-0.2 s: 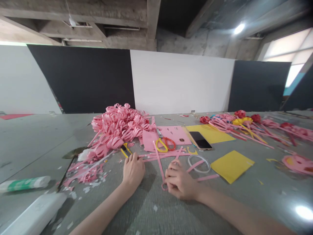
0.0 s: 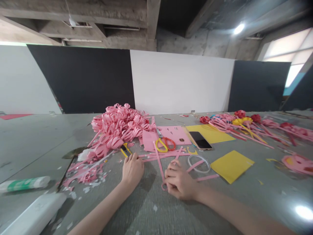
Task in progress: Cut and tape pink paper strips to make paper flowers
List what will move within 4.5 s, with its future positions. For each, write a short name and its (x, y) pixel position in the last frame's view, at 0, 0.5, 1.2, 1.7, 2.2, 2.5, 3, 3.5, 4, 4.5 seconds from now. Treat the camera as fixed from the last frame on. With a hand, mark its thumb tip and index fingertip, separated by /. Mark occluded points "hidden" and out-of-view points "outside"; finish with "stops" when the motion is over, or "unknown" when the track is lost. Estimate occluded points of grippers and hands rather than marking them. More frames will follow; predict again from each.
long pink paper strip: (160, 155) (160, 155) (149, 170) (170, 203) (172, 205) (173, 205) (178, 203) (189, 180) (184, 197) (184, 197)
left hand: (142, 161)/(142, 162) (136, 154)/(136, 155) (139, 148)/(139, 148) (160, 173)/(165, 173) (161, 171)/(165, 174) (163, 171)/(164, 174) (161, 168)/(163, 171) (158, 175)/(166, 172) (156, 171)/(161, 167) (159, 174)/(162, 175)
right hand: (169, 183)/(167, 188) (167, 180)/(169, 186) (173, 172)/(168, 165) (169, 177)/(165, 171) (169, 172)/(167, 174) (169, 172)/(168, 175) (169, 171)/(168, 174) (177, 160)/(173, 161) (167, 176)/(164, 176) (170, 173)/(166, 176)

